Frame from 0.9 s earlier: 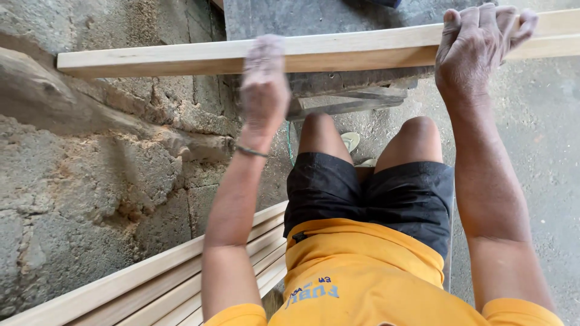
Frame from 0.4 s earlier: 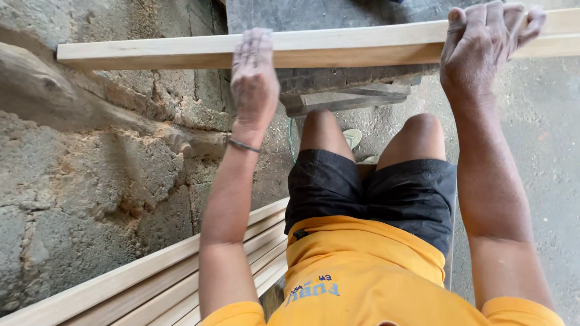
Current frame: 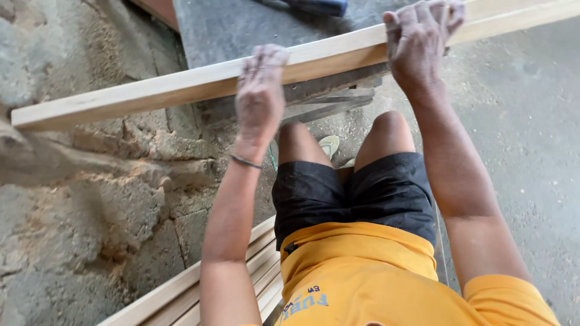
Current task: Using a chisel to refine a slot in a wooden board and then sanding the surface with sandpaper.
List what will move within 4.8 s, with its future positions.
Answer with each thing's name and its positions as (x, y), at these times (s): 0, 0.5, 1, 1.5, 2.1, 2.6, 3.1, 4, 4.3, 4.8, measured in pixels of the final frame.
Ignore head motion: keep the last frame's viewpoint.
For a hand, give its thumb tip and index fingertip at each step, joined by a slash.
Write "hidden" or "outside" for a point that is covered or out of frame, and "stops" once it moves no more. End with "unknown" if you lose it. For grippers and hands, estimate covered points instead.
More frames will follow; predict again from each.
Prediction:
small folded piece of sandpaper: (265, 57) (305, 55) (336, 44) (361, 35) (320, 47) (359, 34) (368, 30) outside hidden hidden
left hand: (271, 73)/(283, 51) (298, 58)/(301, 56) (172, 45)/(189, 76) (173, 41)/(178, 67) (176, 46)/(178, 65) (175, 46)/(176, 65) (175, 47)/(172, 63) stops
right hand: (387, 12)/(395, 26) (321, 59)/(311, 48) (338, 60)/(323, 47) (367, 47)/(350, 37) (337, 61)/(312, 48) (375, 56)/(345, 42) (391, 56)/(357, 32) (523, 24)/(505, 5) outside/(575, 32) outside

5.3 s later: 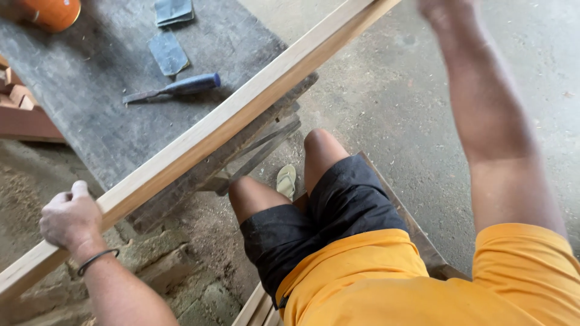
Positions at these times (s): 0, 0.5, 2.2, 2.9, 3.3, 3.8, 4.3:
right hand: outside/(418, 1) (369, 31)/(348, 13) (405, 21)/(403, 11) (344, 42)/(339, 43) (400, 17)/(391, 13) (378, 37)/(383, 38) (403, 16)/(409, 15)

